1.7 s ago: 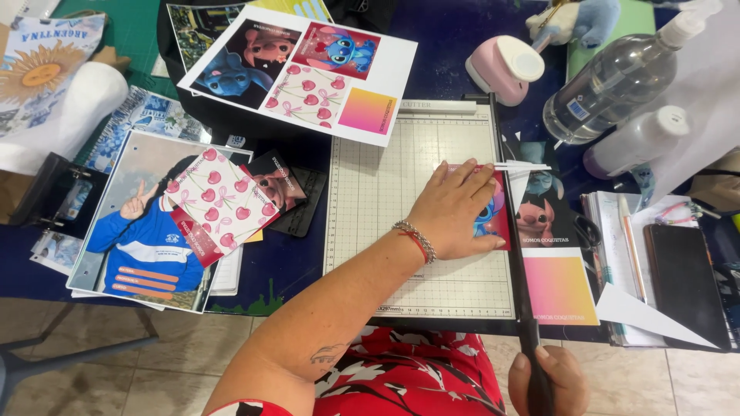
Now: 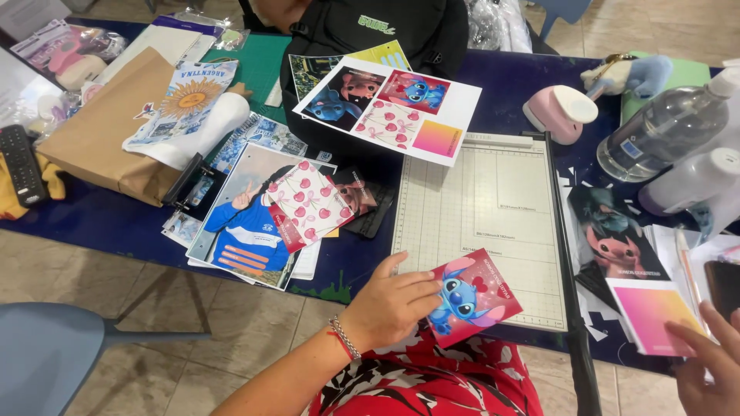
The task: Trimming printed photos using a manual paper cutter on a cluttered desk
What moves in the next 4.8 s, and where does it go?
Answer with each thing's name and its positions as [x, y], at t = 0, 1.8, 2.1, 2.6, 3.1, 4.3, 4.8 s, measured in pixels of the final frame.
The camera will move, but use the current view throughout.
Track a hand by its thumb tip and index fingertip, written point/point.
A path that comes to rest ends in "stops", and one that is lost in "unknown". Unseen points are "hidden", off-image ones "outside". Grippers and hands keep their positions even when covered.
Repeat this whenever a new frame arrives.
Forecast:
red Stitch photo card: [468, 298] [513, 237] [513, 237] [513, 238] [513, 237] [513, 237] [487, 274]
black paper cutter blade arm: [569, 283] [571, 265] [568, 263] [569, 256] [568, 251] [564, 249] [557, 275]
left hand: [426, 304]/[439, 303] [539, 262]/[542, 230] [540, 259]/[543, 227] [540, 260]/[544, 228] [540, 260]/[543, 227] [547, 262]/[549, 230] [473, 331]/[493, 277]
right hand: [698, 365]/[677, 332] [584, 390]/[593, 364] [580, 388]/[594, 366] [581, 377]/[596, 361] [587, 370]/[595, 357] [558, 362]/[574, 353] [655, 351]/[654, 327]

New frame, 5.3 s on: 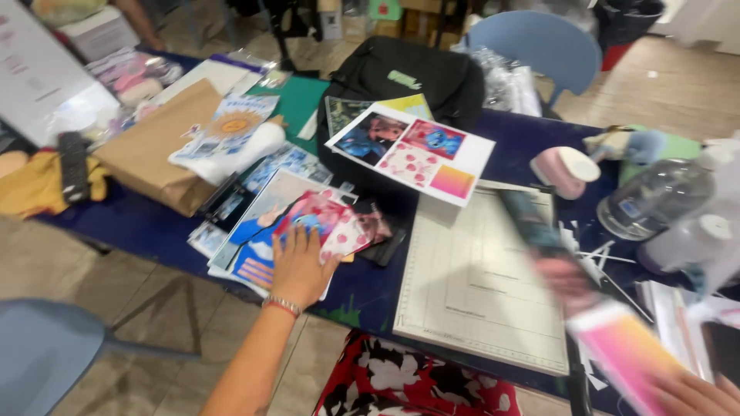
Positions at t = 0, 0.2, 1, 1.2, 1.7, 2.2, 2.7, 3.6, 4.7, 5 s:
dark Stitch and Angel photo: [548, 252] [464, 286] [448, 304] [466, 298] [506, 275] stops
pink-yellow gradient card: [630, 356] [554, 331] [542, 317] [562, 312] [600, 290] [598, 290] [596, 289] [595, 290] [599, 297] [599, 297]
black paper cutter blade arm: [571, 335] [571, 335] [586, 314] [600, 305] [592, 307] [582, 302] [581, 300] [580, 295] [588, 293] [588, 292]
left hand: [339, 255]/[313, 229] [388, 270]/[388, 233] [480, 334]/[494, 310] [505, 328]/[517, 300] [546, 302]/[555, 276] [544, 301]/[554, 274] [542, 301]/[553, 275] [543, 299]/[552, 274] [566, 301]/[561, 275] [565, 301]/[561, 274]
right hand: [667, 406]/[652, 384] [595, 356]/[570, 345] outside/[617, 411] outside/[647, 405] outside outside outside outside [587, 414]/[607, 376] [600, 415]/[606, 377]

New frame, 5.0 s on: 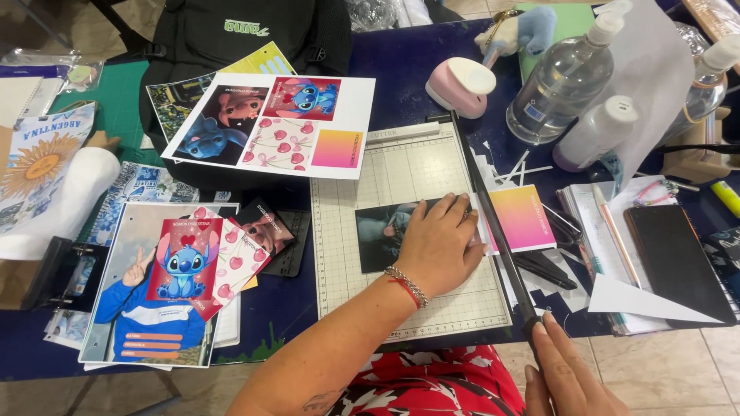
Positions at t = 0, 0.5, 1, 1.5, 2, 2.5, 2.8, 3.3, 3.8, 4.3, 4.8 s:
dark Stitch and Angel photo: [419, 233] [418, 233] [418, 233] [425, 229] [425, 229] [425, 229] [425, 229] [425, 228] [425, 229] [426, 231] [413, 271]
black paper cutter blade arm: [499, 239] [496, 241] [506, 248] [496, 247] [494, 247] [493, 246] [494, 246] [494, 247] [495, 246] [490, 252] [501, 246]
left hand: [485, 246]/[475, 215] [485, 248]/[477, 216] [470, 245]/[469, 220] [479, 243]/[475, 211] [479, 241]/[476, 211] [479, 241]/[476, 211] [480, 240]/[476, 211] [478, 240]/[475, 212] [479, 241]/[476, 213] [478, 241]/[476, 220] [473, 349]/[450, 257]
right hand: [540, 365]/[538, 326] [538, 366]/[531, 332] [555, 368]/[555, 335] [541, 366]/[539, 337] [535, 363]/[536, 337] [535, 364]/[536, 338] [536, 362]/[535, 337] [535, 362]/[535, 339] [536, 360]/[535, 338] [524, 365]/[521, 351] [536, 287]/[528, 224]

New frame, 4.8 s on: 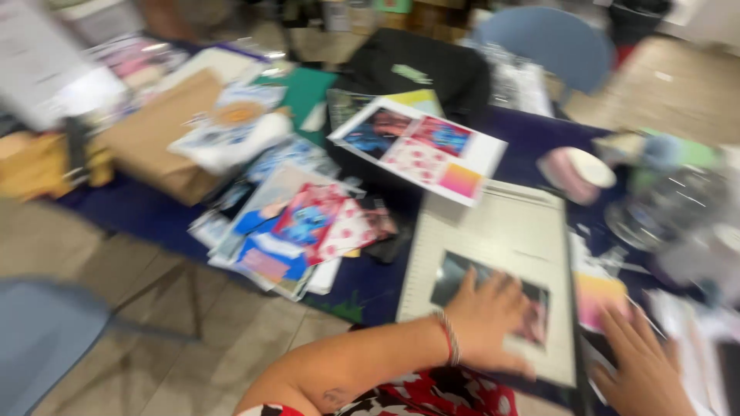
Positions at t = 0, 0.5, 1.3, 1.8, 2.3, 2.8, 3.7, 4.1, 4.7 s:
dark Stitch and Angel photo: [491, 298] [325, 226] [311, 230] stops
pink-yellow gradient card: [601, 300] [646, 298] [549, 315] [551, 296] [550, 295] [549, 294] [548, 295] [553, 294] [527, 292]
black paper cutter blade arm: [575, 318] [575, 318] [575, 318] [584, 314] [581, 311] [582, 309] [580, 307] [578, 313] [592, 314]
left hand: [533, 376]/[530, 298] [346, 247]/[349, 219] [551, 345]/[557, 301] [554, 321]/[561, 290] [554, 321]/[562, 288] [553, 317]/[561, 287] [558, 319]/[563, 294] [561, 321]/[567, 292] [519, 310]/[536, 295]
right hand: [592, 371]/[602, 308] [655, 336]/[669, 318] outside/[600, 400] outside/[614, 404] outside/[607, 401] outside/[607, 398] outside/[603, 394] outside/[593, 398] outside/[632, 407]

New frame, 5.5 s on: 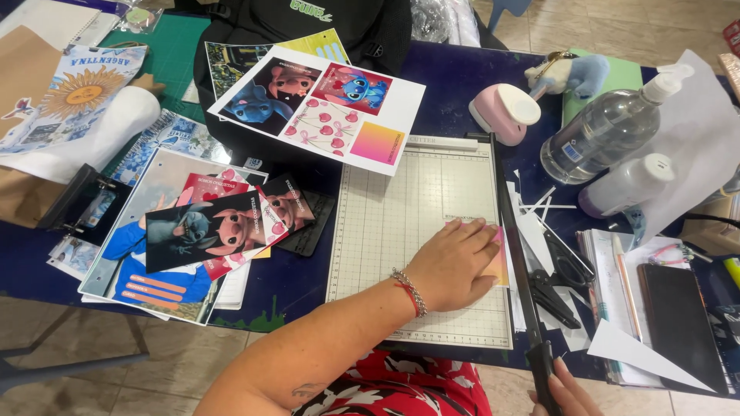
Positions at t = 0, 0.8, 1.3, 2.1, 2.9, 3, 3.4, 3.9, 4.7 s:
left hand: [495, 279]/[501, 244] [496, 279]/[502, 242] [496, 279]/[501, 243] [477, 287]/[487, 271] [489, 275]/[496, 250] [490, 274]/[498, 246] [491, 274]/[500, 244] [490, 274]/[499, 245] [496, 280]/[498, 248]
right hand: [535, 405]/[551, 375] [531, 410]/[546, 379] [533, 404]/[546, 380] [546, 400]/[564, 377] [537, 404]/[556, 376] [536, 403]/[553, 376] [533, 404]/[549, 377] [531, 403]/[545, 378] [522, 400]/[531, 381]

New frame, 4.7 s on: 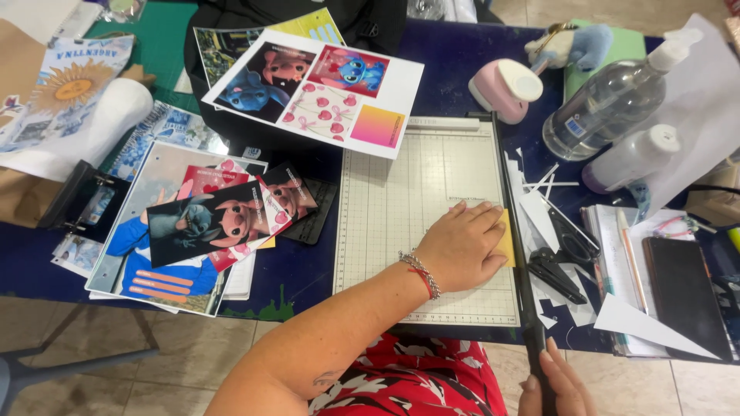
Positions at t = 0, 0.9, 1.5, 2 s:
pink-yellow gradient card: [487, 237] [241, 202] [207, 221] [207, 221]
black paper cutter blade arm: [518, 248] [490, 230] stops
white sheet with four printed pictures: [317, 91] [317, 91] [346, 117] [380, 230]
left hand: [504, 259]/[504, 227] [224, 242]/[230, 227] [242, 269]/[230, 221] [304, 248]/[309, 232]

